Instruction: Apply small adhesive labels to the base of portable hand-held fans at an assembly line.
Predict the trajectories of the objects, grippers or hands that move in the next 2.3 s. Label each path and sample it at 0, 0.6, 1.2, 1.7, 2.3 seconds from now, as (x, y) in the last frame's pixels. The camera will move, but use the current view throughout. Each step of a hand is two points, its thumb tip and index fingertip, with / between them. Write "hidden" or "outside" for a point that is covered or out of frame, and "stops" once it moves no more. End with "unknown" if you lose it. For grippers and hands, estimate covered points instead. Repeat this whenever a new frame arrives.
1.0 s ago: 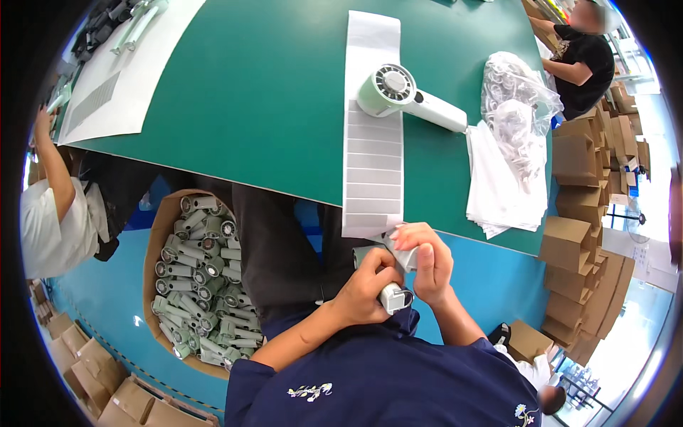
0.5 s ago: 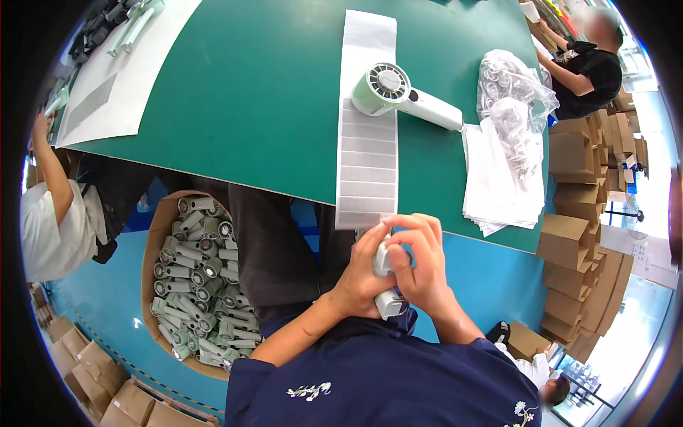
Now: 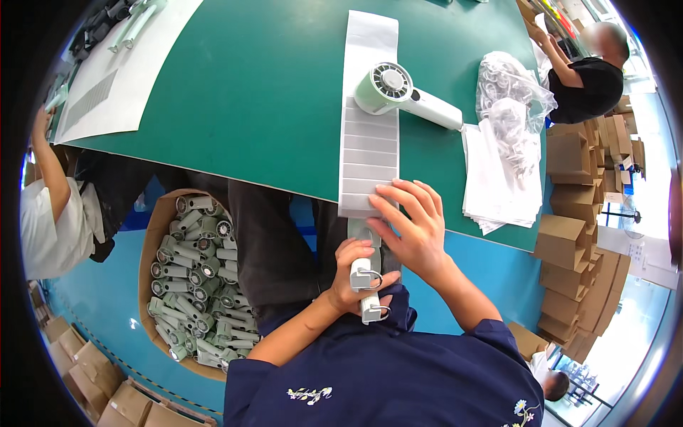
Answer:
pale green hand-held fan: (362, 269) (379, 250) (380, 250) (386, 258) (389, 255)
pale green hand-held fan: (370, 306) (383, 291) (385, 289) (391, 298) (395, 296)
small adhesive label: hidden hidden (407, 222) (391, 271) (389, 268)
left hand: (392, 295)/(395, 277) (398, 283)/(404, 259) (399, 283)/(407, 258) (405, 288)/(404, 272) (405, 287)/(406, 268)
right hand: (378, 219)/(378, 200) (391, 217)/(393, 209) (408, 226)/(414, 222) (396, 275)/(396, 268) (394, 271)/(395, 263)

